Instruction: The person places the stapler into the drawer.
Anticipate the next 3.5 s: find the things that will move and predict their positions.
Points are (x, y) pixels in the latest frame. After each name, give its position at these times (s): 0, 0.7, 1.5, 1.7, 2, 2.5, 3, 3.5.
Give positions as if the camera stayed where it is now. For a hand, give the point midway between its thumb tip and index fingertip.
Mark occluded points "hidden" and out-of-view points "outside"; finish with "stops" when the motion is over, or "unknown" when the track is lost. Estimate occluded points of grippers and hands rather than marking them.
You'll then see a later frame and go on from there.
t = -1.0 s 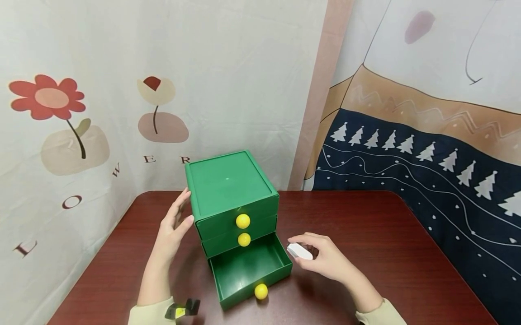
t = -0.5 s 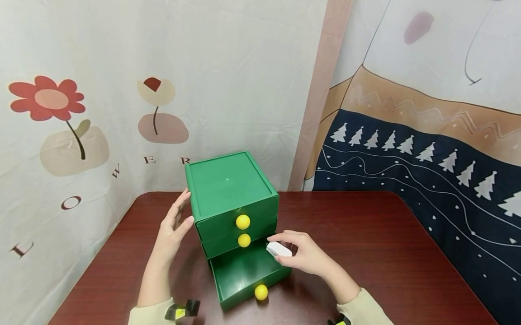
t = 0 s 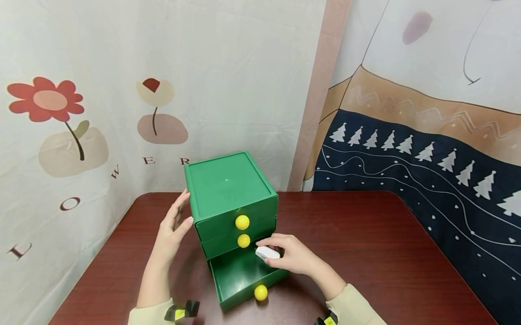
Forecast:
small white stapler: (268, 254) (259, 262) (258, 269) (258, 269) (258, 269) (258, 269) (258, 269) hidden
right hand: (253, 255) (247, 265) (251, 263) (253, 271) (253, 290) (252, 303) (250, 299) unknown

